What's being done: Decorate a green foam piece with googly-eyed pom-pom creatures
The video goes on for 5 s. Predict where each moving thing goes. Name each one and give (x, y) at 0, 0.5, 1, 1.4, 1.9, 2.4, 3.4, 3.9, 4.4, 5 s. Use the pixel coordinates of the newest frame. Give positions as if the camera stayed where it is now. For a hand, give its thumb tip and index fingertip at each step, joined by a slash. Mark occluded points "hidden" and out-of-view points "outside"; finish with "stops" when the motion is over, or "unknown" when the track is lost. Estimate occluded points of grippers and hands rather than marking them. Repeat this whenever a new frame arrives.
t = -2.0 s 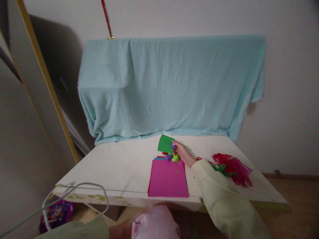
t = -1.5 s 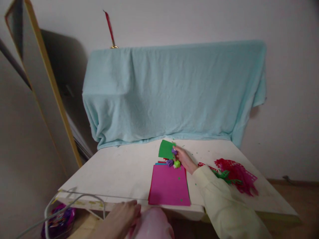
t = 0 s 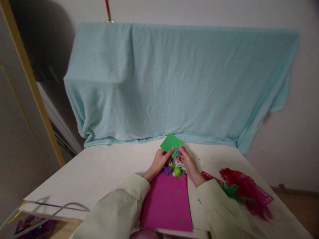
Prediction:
purple googly-eyed creature: (179, 151) (179, 153) (178, 154) (179, 155) (179, 156) (179, 156) (180, 155) (181, 156) (181, 154) (187, 151)
right hand: (181, 147)/(179, 151) (180, 148)/(179, 154) (179, 149)/(179, 154) (178, 149)/(177, 154) (178, 150)/(178, 150) (178, 150)/(178, 149) (180, 149)/(179, 148) (180, 149)/(179, 148) (181, 148)/(181, 147) (190, 145)/(188, 149)

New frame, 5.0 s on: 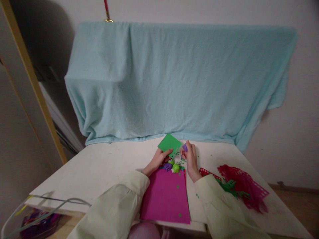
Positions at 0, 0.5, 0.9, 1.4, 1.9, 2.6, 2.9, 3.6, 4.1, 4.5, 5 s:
green foam sheet: (169, 144) (159, 140) (161, 140) (162, 138) (162, 138) (158, 137) stops
purple googly-eyed creature: (185, 148) (183, 148) (177, 153) (175, 154) (173, 155) hidden hidden (184, 155) hidden hidden hidden
purple googly-eyed creature: (167, 167) (167, 167) (167, 167) (167, 167) (167, 167) (167, 167) (167, 167) (167, 160) (174, 152) (176, 153) (180, 153)
left hand: (172, 149)/(170, 155) (165, 142)/(163, 145) (165, 143)/(163, 145) (166, 143)/(165, 148) (165, 141)/(166, 151) (162, 140)/(162, 150) (161, 140)/(162, 150) unknown
right hand: (189, 143)/(186, 146) (177, 149)/(181, 143) (173, 155)/(175, 151) (173, 155)/(173, 151) (171, 156)/(171, 157) (170, 155)/(171, 158) (168, 157)/(169, 159) (164, 165)/(165, 158) (172, 153)/(170, 146) (172, 152)/(174, 150) (175, 149)/(176, 150)

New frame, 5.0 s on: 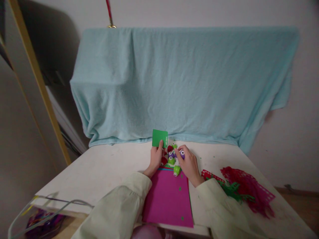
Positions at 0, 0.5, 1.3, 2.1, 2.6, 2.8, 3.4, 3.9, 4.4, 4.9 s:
green foam sheet: (160, 138) (160, 139) (161, 139) (161, 139) (161, 139) (162, 140) (162, 140) (162, 139) (166, 140) (169, 141)
left hand: (162, 142)/(163, 153) (162, 142)/(164, 153) (163, 143)/(164, 154) (164, 143)/(165, 153) (164, 143)/(165, 153) (164, 143)/(165, 153) (164, 143)/(166, 153) (164, 143)/(166, 153) (166, 143)/(167, 152) (170, 145)/(168, 151)
right hand: (177, 151)/(178, 151) (172, 155)/(175, 155) (172, 155)/(175, 157) (172, 154)/(175, 154) (174, 153)/(175, 153) (174, 153)/(175, 153) (173, 154)/(174, 154) (175, 151)/(178, 151) stops

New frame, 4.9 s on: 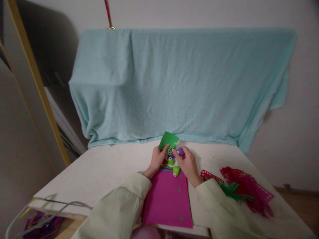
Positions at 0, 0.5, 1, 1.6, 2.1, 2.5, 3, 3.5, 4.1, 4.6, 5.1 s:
green foam sheet: (168, 141) (169, 140) (171, 140) (170, 140) (172, 141) (173, 142) (174, 141) (175, 141) (173, 138) (176, 142) (176, 142)
purple googly-eyed creature: (180, 152) (180, 153) (179, 153) (177, 156) (178, 156) (180, 154) (180, 154) (179, 154) (181, 152) (184, 151) (187, 150)
left hand: (169, 145)/(167, 152) (170, 145)/(168, 156) (171, 147)/(168, 158) (170, 146)/(169, 156) (171, 148)/(168, 158) (172, 149)/(168, 159) (174, 150)/(172, 157) (173, 149)/(173, 153) (171, 147)/(171, 153) (174, 150)/(172, 157) (174, 150)/(173, 156)
right hand: (175, 151)/(179, 154) (174, 151)/(178, 154) (174, 152)/(178, 155) (171, 155)/(175, 158) (172, 154)/(175, 155) (174, 152)/(175, 157) (174, 152)/(176, 157) (174, 152)/(175, 157) (177, 150)/(177, 157) (182, 148)/(179, 155) (181, 148)/(182, 153)

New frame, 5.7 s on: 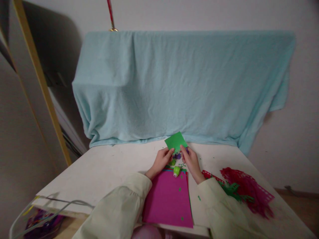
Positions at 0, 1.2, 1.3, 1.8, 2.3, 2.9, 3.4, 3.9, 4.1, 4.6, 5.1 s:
purple googly-eyed creature: (187, 151) (178, 151) (178, 151) (179, 150) (185, 150) (184, 151) stops
right hand: (183, 147)/(182, 154) (175, 154)/(176, 149) (175, 153)/(177, 149) (176, 153)/(177, 149) (181, 147)/(180, 150) stops

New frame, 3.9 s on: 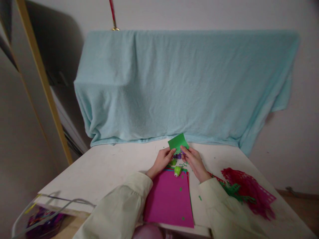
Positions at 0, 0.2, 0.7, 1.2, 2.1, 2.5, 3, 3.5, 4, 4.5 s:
green foam sheet: (178, 143) (178, 143) (177, 142) (177, 142) (178, 143) (175, 144) (174, 144) (170, 142) stops
left hand: (175, 150)/(173, 157) (175, 150)/(173, 157) (176, 150)/(173, 157) (175, 150)/(173, 157) (176, 151)/(174, 158) (177, 152)/(175, 159) (177, 152)/(175, 158) (174, 148)/(172, 155) (174, 149)/(174, 150) (174, 148)/(174, 150)

